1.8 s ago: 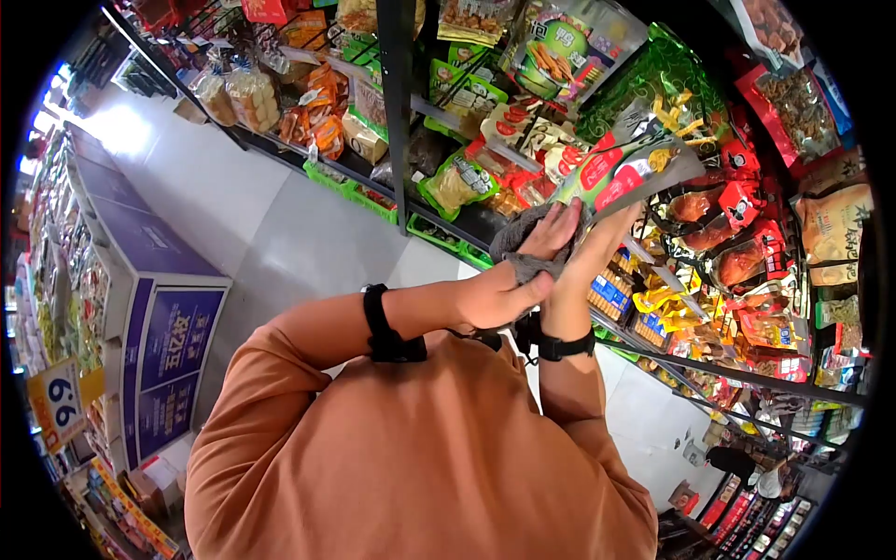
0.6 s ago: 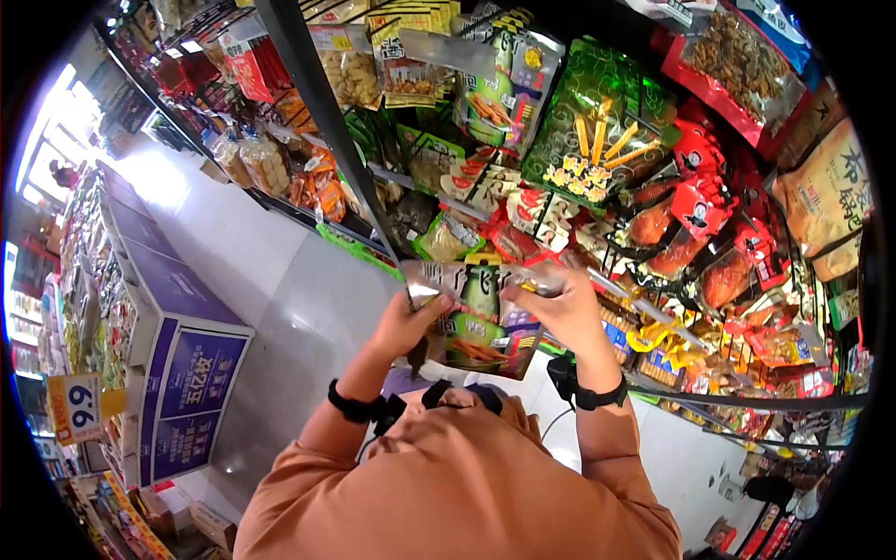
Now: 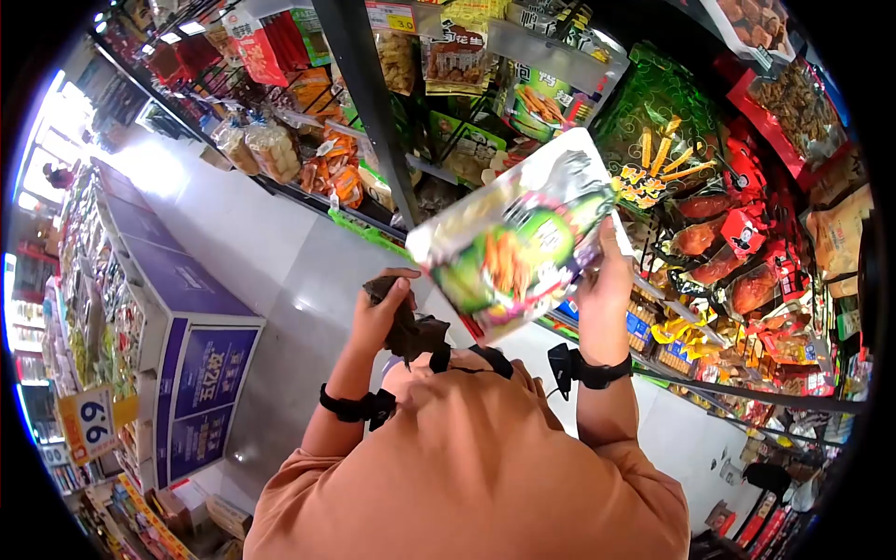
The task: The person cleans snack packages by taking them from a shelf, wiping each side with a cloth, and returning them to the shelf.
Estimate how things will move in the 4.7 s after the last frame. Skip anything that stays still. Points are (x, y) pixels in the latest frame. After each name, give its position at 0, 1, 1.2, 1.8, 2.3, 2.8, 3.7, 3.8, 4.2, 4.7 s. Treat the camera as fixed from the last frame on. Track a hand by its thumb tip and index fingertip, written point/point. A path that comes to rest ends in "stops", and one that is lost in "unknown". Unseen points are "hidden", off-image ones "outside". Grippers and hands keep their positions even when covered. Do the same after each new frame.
gray cleaning cloth: (409, 325) (359, 273) (336, 266) (337, 279) (356, 272) (385, 248) (612, 358) (607, 350) (586, 420) (406, 395)
silver and green duck wing snack pouch: (515, 238) (535, 193) stops
silver and green duck wing snack pouch: (552, 84) (552, 84) (555, 83) (556, 91) (547, 148) (512, 255) (566, 337) (559, 344) (587, 342) (434, 383)
left hand: (407, 279)/(416, 276) (368, 245)/(375, 238) (343, 237)/(351, 232) (346, 251)/(353, 247) (369, 247)/(378, 244) (357, 204)/(392, 187) (619, 371)/(598, 282) (607, 359)/(589, 274) (599, 418)/(597, 347) (361, 353)/(389, 279)
right hand: (607, 218)/(600, 214) (577, 179)/(600, 164) (571, 86)/(614, 83) (562, 93)/(572, 89) (569, 157)/(574, 152) (536, 281)/(551, 273) (586, 414)/(613, 339) (578, 423)/(600, 356) (601, 422)/(636, 347) (455, 518)/(422, 365)

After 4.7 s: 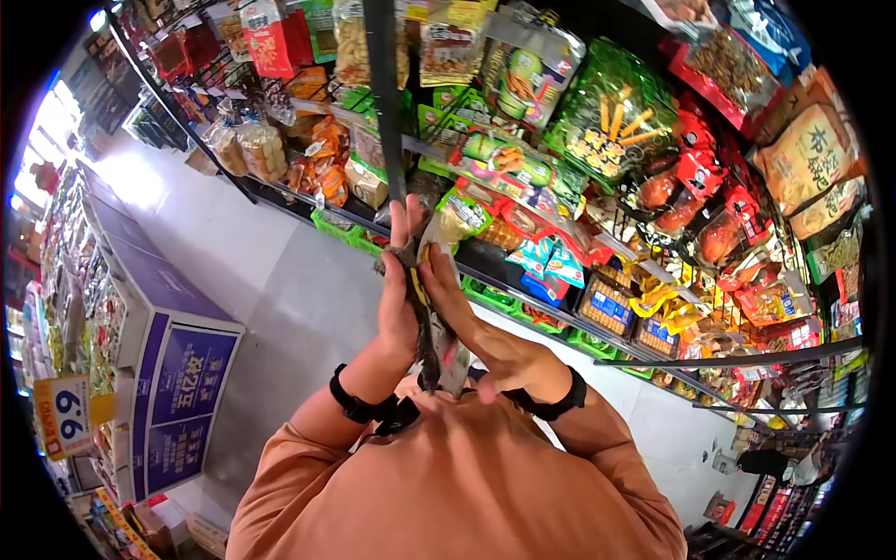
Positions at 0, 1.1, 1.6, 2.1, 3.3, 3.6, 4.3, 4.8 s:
gray cleaning cloth: (416, 301) (288, 283) (483, 287) (621, 303) (502, 259) (477, 278) hidden hidden
silver and green duck wing snack pouch: (437, 308) (336, 272) (494, 261) (650, 305) (517, 277) (508, 279) (526, 272) (428, 231)
left hand: (379, 245)/(400, 197) (249, 236)/(302, 186) (485, 217)/(510, 191) (609, 243)/(620, 246) (492, 263)/(499, 208) (478, 295)/(487, 251) (521, 268)/(535, 238) (481, 259)/(482, 208)
right hand: (480, 414)/(433, 262) (318, 344)/(317, 242) (465, 342)/(486, 279) (670, 317)/(653, 296) (505, 299)/(533, 248) (488, 310)/(516, 256) (558, 298)/(544, 239) (521, 279)/(517, 203)

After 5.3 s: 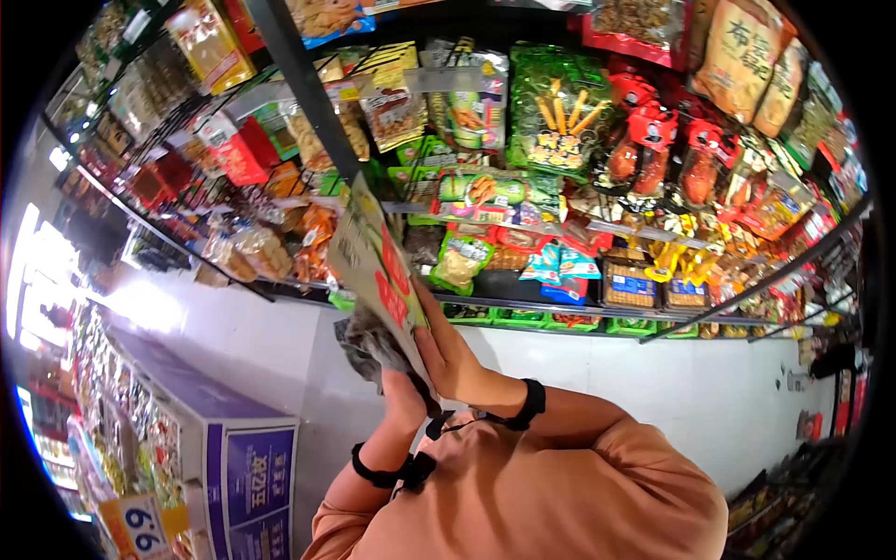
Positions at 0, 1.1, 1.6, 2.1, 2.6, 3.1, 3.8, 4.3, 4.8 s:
gray cleaning cloth: (367, 344) (483, 304) (540, 264) (531, 261) (502, 253) (470, 245) (623, 269) (610, 228) (465, 272)
silver and green duck wing snack pouch: (381, 280) (531, 275) (565, 242) (589, 202) (419, 280) (479, 254) (624, 237) (585, 297) (497, 306)
left hand: (401, 345)/(397, 301) (508, 315)/(505, 296) (577, 287)/(548, 241) (555, 321)/(545, 252) (421, 275)/(464, 262) (457, 268)/(503, 232) (644, 304)/(629, 305) (617, 245)/(607, 203) (455, 304)/(490, 266)
right hand: (416, 328)/(418, 276) (580, 293)/(566, 248) (593, 304)/(566, 282) (578, 269)/(523, 238) (437, 333)/(430, 257) (512, 323)/(511, 231) (641, 285)/(641, 230) (631, 320)/(613, 256) (473, 314)/(481, 223)

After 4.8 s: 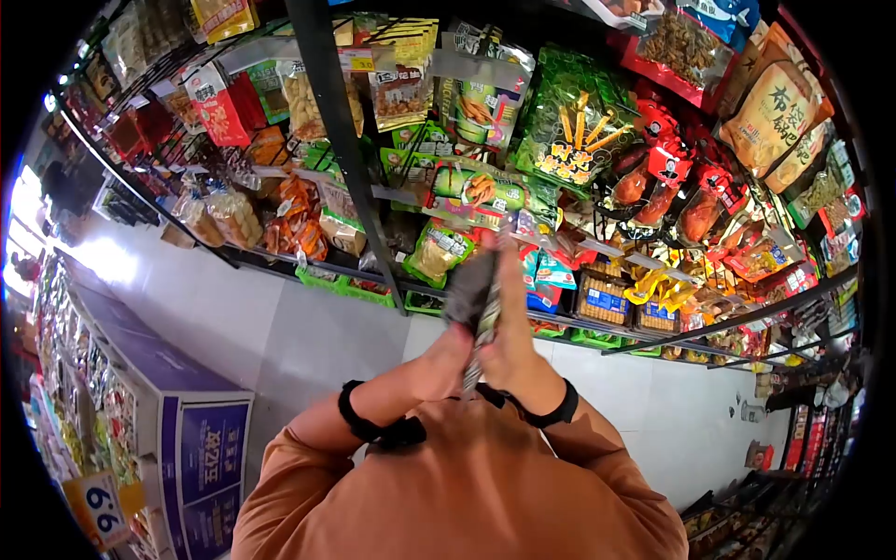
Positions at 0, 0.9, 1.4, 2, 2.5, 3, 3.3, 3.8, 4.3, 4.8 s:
gray cleaning cloth: (470, 291) (278, 298) (418, 317) (461, 246) (388, 243) (343, 251) (320, 240) (287, 261) (305, 249) (337, 238)
silver and green duck wing snack pouch: (486, 319) (315, 391) (466, 250) (516, 289) (511, 207) (482, 185) stops
silver and green duck wing snack pouch: (484, 95) (484, 95) (484, 95) (484, 95) (484, 95) (484, 95) (485, 91) (492, 103) (477, 121) (463, 163)
left hand: (460, 329)/(494, 285) (273, 366)/(315, 286) (430, 375)/(439, 315) (474, 257)/(482, 244) (379, 221)/(375, 207) (336, 233)/(339, 225) (317, 226)/(324, 220) (285, 249)/(291, 243) (305, 235)/(312, 230) (338, 227)/(345, 209)
right hand: (479, 343)/(500, 243) (307, 358)/(304, 287) (427, 291)/(478, 246) (540, 296)/(540, 288) (551, 223)/(541, 218) (500, 213)/(476, 243) (502, 102)/(516, 102) (501, 92)/(512, 94) (508, 86)/(513, 78) (497, 129)/(499, 121)

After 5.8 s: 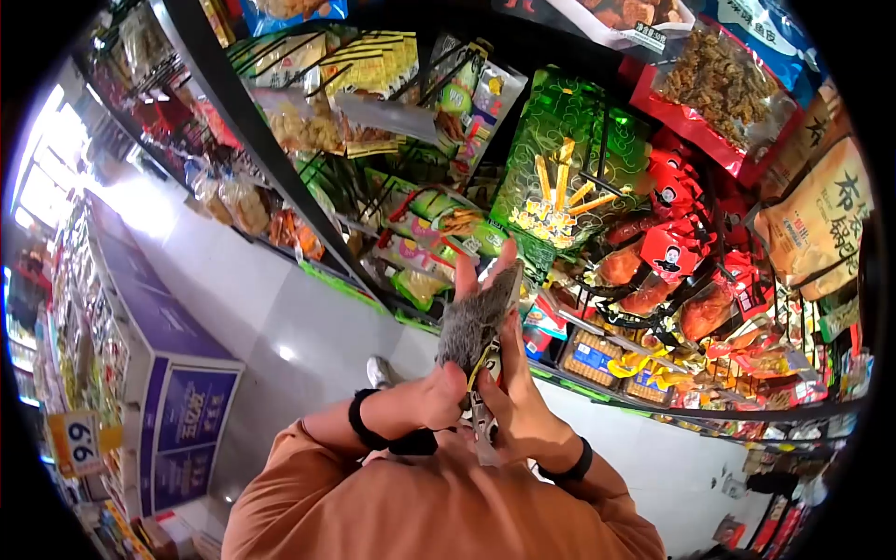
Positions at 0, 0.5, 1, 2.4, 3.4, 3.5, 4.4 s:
gray cleaning cloth: (473, 325) (501, 414) (193, 369) (181, 365) hidden hidden hidden
silver and green duck wing snack pouch: (493, 367) (436, 378) (381, 386) (217, 305) (547, 421) (547, 425) (397, 458)
left hand: (453, 375)/(454, 241) (487, 517)/(560, 452) (206, 435)/(211, 338) (182, 399)/(204, 350) unknown

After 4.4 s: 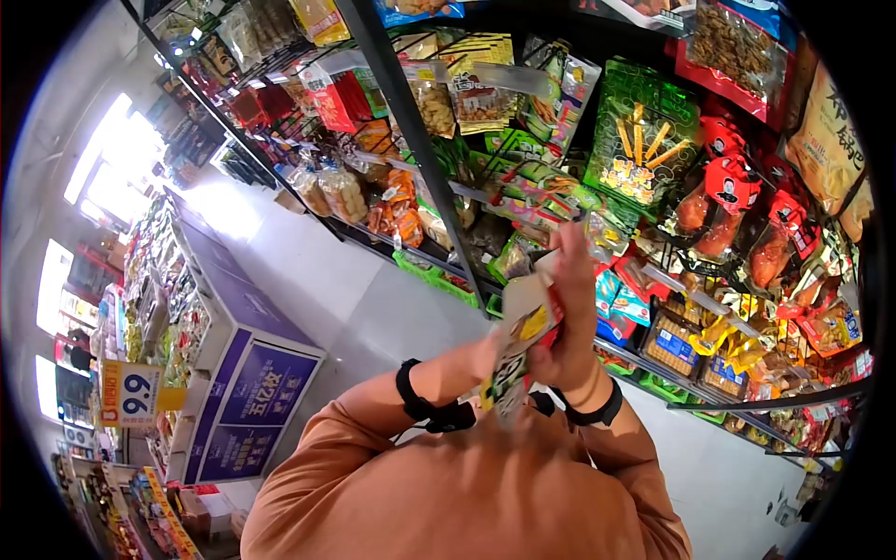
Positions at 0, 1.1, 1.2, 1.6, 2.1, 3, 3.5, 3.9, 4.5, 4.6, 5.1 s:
gray cleaning cloth: hidden (682, 349) (661, 346) (561, 273) (546, 286) (550, 338) (551, 357) (542, 324) (489, 420) (453, 418) (390, 395)
silver and green duck wing snack pouch: (521, 343) (739, 345) (727, 328) (609, 361) (595, 252) (513, 292) (639, 291) (648, 333) (564, 356) (539, 356) (400, 364)
right hand: (535, 339)/(553, 254) (736, 346)/(732, 292) (716, 354)/(709, 298) (598, 338)/(590, 279) (604, 305)/(582, 251) (529, 305)/(535, 247) (640, 334)/(646, 316) (677, 359)/(674, 339) (581, 394)/(550, 365) (546, 402)/(515, 368) (381, 415)/(409, 345)

